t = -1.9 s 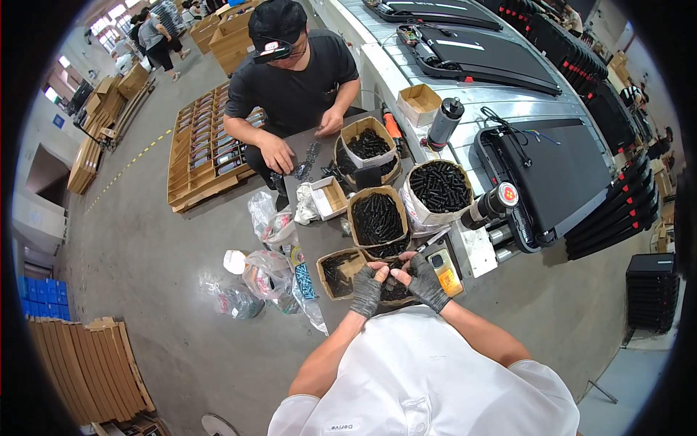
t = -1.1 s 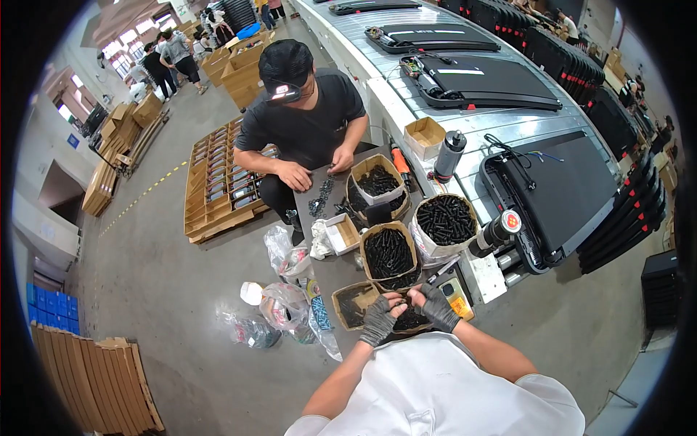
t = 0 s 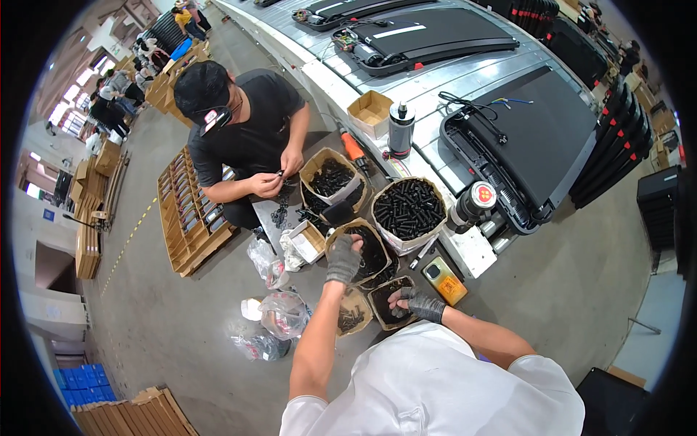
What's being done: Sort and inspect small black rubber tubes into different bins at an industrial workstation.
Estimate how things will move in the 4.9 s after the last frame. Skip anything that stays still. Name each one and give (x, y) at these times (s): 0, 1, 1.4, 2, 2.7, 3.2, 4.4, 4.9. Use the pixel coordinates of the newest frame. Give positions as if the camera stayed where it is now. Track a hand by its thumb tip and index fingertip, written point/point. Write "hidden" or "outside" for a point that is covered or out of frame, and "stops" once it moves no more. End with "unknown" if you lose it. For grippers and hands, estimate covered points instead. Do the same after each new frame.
bunch of small black tubes: hidden hidden (349, 303) (350, 308) (376, 310) (386, 307) (389, 309) (386, 302)
left hand: (361, 241)/(359, 237) (339, 304)/(335, 300) (364, 311)/(359, 302) (359, 308)/(359, 303) (380, 313)/(376, 307) (386, 310)/(384, 305) (391, 311)/(394, 307) (388, 305)/(389, 300)

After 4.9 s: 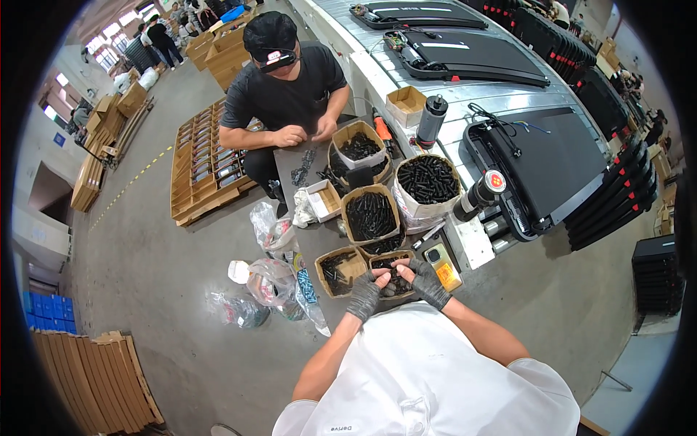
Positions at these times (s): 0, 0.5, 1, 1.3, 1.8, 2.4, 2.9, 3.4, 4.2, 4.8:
bunch of small black tubes: (387, 272) (389, 277) (384, 273) (384, 265) (383, 266) (384, 267) (361, 259) (355, 292) (371, 275) (380, 274)
left hand: (388, 275)/(390, 272) (393, 281)/(393, 274) (388, 273)/(385, 270) (391, 273)/(390, 266) (387, 273)/(386, 265) (384, 268)/(384, 266) (368, 258)/(363, 258) (362, 294)/(358, 294) (373, 277)/(376, 274) (383, 276)/(382, 274)
right hand: (400, 270)/(395, 267) (398, 278)/(396, 275) (398, 264)/(395, 268) (396, 261)/(382, 265) (391, 262)/(380, 272) (390, 265)/(379, 274) (411, 273)/(391, 263) (392, 291)/(389, 282) (394, 276)/(392, 275) (392, 274)/(392, 271)

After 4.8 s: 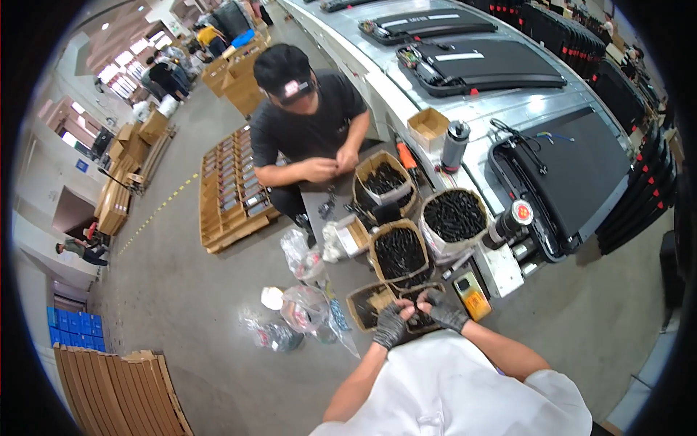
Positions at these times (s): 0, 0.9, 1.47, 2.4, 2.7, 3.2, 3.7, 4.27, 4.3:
bunch of small black tubes: (408, 306) (406, 299) (407, 302) (411, 305) (406, 303) (418, 297) (415, 301) (411, 237) (410, 238)
left hand: (411, 308)/(411, 305) (404, 301)/(409, 292) (407, 304)/(410, 299) (410, 303)/(414, 304) (406, 302)/(414, 303) (418, 294)/(422, 293) (418, 305)/(420, 297) (376, 315)/(376, 310) (375, 315)/(375, 311)
right hand: (421, 307)/(420, 303) (419, 308)/(418, 303) (420, 309)/(419, 306) (423, 299)/(419, 297) (415, 304)/(416, 299) (427, 300)/(425, 295) (422, 301)/(419, 296) (415, 241)/(414, 241) (416, 241)/(414, 241)

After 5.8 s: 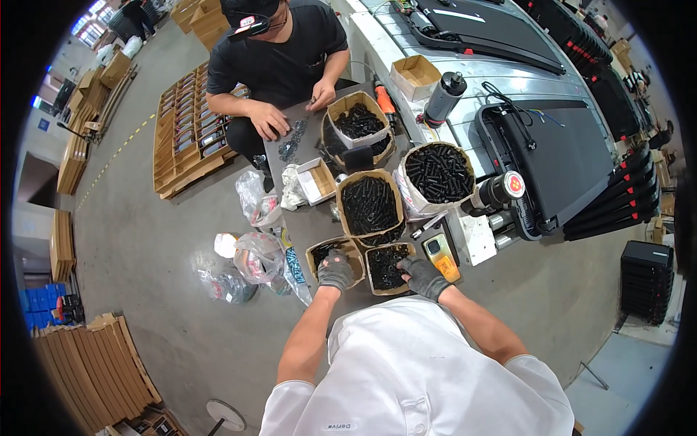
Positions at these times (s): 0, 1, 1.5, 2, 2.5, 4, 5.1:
bunch of small black tubes: (332, 255) (354, 295) (367, 279) (375, 270) (371, 269) (368, 273) (375, 267)
left hand: (346, 263)/(341, 258) (361, 296)/(359, 289) (375, 280)/(372, 276) (378, 272)/(373, 267) (374, 271)/(373, 266) (371, 274)/(371, 269) (376, 269)/(376, 265)
right hand: (404, 277)/(401, 266) (394, 265)/(391, 266) (398, 268)/(393, 264) (392, 265)/(388, 262) (401, 261)/(389, 257) (399, 260)/(393, 266) (390, 264)/(384, 261)

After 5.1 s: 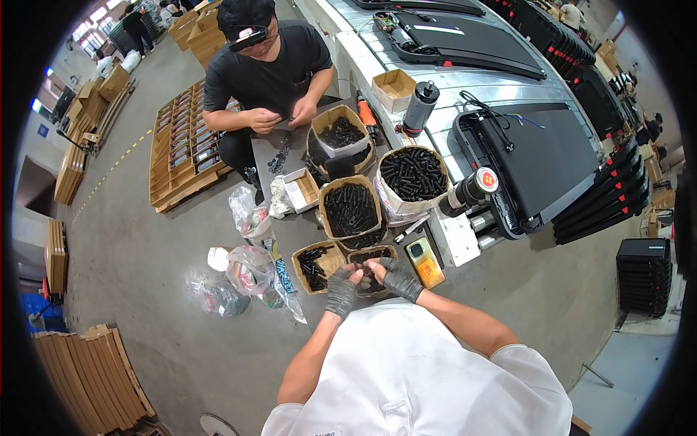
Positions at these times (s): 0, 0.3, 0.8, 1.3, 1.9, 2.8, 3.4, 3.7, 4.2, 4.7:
left hand: (360, 271)/(361, 268) (353, 273)/(354, 270) (356, 274)/(356, 270) (360, 275)/(360, 270) (359, 274)/(359, 270) (372, 277)/(373, 272) (371, 274)/(371, 268) (373, 273)/(373, 265) (375, 275)/(370, 256) (374, 286)/(374, 279)
right hand: (373, 265)/(368, 263) (388, 260)/(374, 258) (383, 266)/(376, 263) (389, 261)/(385, 263) (388, 262)/(382, 256) (380, 266)/(377, 265) (377, 270)/(377, 263) (377, 270)/(377, 264) (379, 265)/(377, 260) (373, 274)/(373, 269)

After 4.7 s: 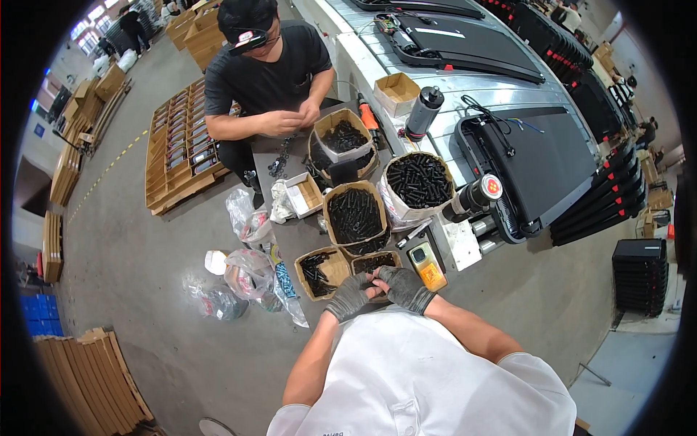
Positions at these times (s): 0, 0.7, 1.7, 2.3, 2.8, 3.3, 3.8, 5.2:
bunch of small black tubes: (374, 282) (363, 263) (354, 207) hidden hidden hidden hidden hidden
bunch of small black tubes: hidden hidden hidden hidden (317, 269) (325, 270) (349, 279) (369, 270)
left hand: (378, 291)/(378, 285) (371, 268)/(366, 258) (359, 207)/(355, 204) (309, 260)/(306, 257) (325, 280)/(322, 277) (332, 273)/(329, 265) (356, 281)/(353, 275) (370, 271)/(369, 265)
right hand: (377, 281)/(377, 275) (376, 258)/(364, 265) (386, 279)/(373, 272) (393, 273)/(382, 268) (385, 267)/(376, 268) (393, 265)/(380, 264) (387, 267)/(378, 264) (381, 274)/(379, 270)

